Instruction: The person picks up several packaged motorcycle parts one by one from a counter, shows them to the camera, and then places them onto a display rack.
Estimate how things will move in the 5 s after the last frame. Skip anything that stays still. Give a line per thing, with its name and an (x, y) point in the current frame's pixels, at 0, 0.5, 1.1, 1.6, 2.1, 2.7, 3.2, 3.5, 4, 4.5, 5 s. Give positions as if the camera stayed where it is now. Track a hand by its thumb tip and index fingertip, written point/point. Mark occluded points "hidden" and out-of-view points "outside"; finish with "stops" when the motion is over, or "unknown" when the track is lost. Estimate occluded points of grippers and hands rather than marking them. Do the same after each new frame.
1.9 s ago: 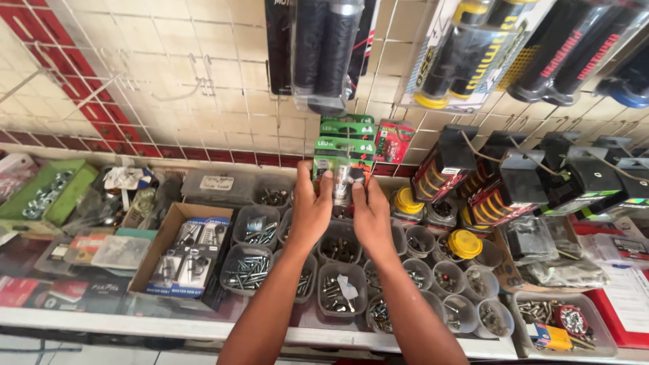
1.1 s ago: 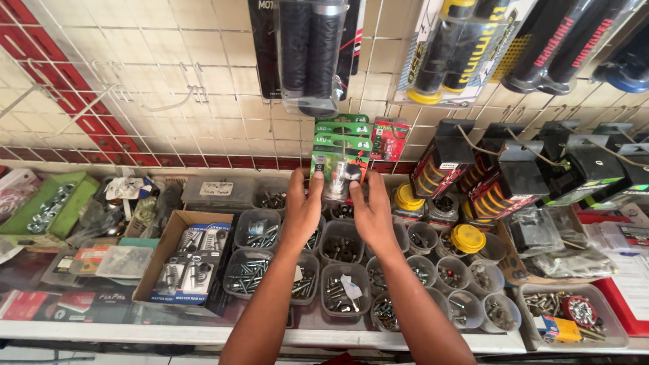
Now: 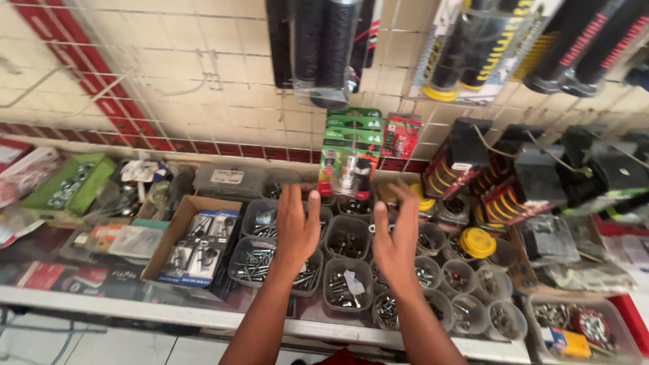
left hand: (314, 193)/(310, 188) (308, 250)/(296, 233) (288, 358)/(266, 343) outside outside unknown
right hand: (381, 203)/(393, 184) (321, 269)/(318, 243) (296, 360)/(279, 328) outside outside outside unknown

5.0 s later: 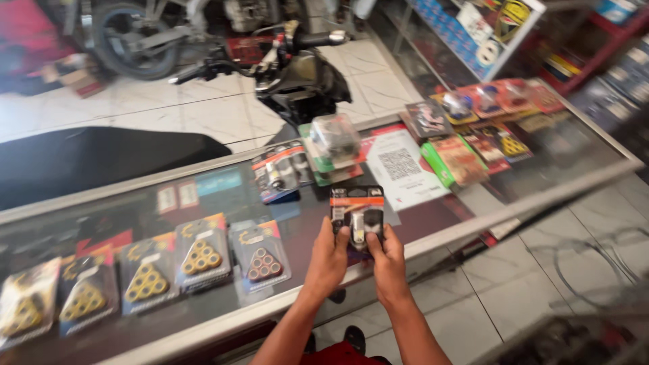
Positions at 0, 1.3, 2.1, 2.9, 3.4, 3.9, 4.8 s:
black and orange Osram LED bulb pack: (357, 218) outside outside hidden hidden hidden hidden
left hand: (346, 224)/(344, 223) outside outside unknown
right hand: (369, 232)/(364, 228) outside outside unknown

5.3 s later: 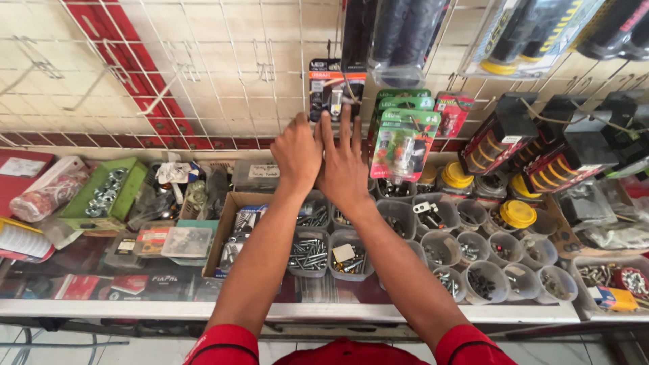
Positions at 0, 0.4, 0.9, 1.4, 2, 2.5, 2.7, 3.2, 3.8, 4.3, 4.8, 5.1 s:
left hand: (320, 121)/(306, 123) (322, 132)/(307, 136) (321, 175)/(315, 157) (298, 242)/(288, 216) outside/(234, 363) outside outside outside unknown
right hand: (318, 156)/(327, 113) (321, 169)/(328, 126) (329, 197)/(327, 156) (310, 253)/(303, 216) outside/(245, 331) outside outside outside unknown

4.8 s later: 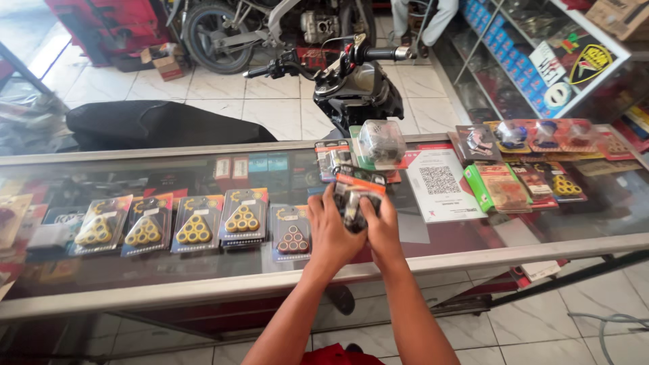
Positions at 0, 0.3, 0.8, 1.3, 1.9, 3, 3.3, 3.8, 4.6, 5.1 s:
black and orange Osram LED bulb pack: (357, 198) (382, 236) (468, 310) outside outside hidden hidden hidden hidden hidden
left hand: (366, 220)/(328, 180) (373, 235)/(369, 230) (464, 306)/(455, 301) outside outside unknown
right hand: (362, 199)/(358, 189) (393, 234)/(387, 225) (493, 309)/(481, 297) outside outside unknown

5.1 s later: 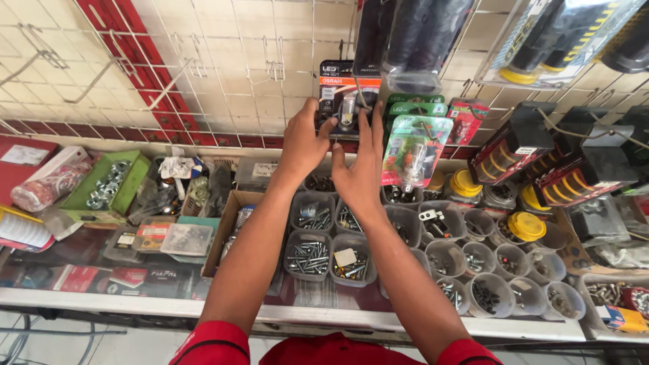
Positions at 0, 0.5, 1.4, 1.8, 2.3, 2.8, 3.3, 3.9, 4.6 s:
black and orange Osram LED bulb pack: (348, 99) (357, 117) stops
left hand: (335, 119)/(321, 111) (331, 152)/(312, 132) (336, 266)/(330, 240) (312, 326)/(291, 303) outside outside outside unknown
right hand: (341, 147)/(364, 109) (338, 172)/(361, 131) (352, 276)/(338, 234) (330, 326)/(301, 290) outside outside outside outside unknown

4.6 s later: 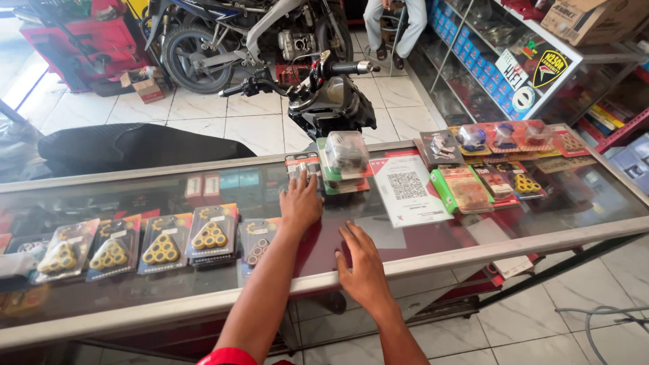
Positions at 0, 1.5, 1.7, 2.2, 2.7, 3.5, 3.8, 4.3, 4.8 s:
black and orange Osram LED bulb pack: (302, 170) (330, 222) (341, 220) (368, 244) (453, 296) outside outside hidden hidden
left hand: (321, 200)/(312, 174) (337, 224)/(321, 203) (344, 224)/(339, 210) (360, 236)/(363, 236) (434, 278)/(436, 274) outside outside outside unknown
right hand: (339, 253)/(343, 228) (333, 243)/(341, 216) (341, 237)/(359, 205) (380, 247)/(380, 241) (462, 296)/(456, 292) outside outside outside unknown

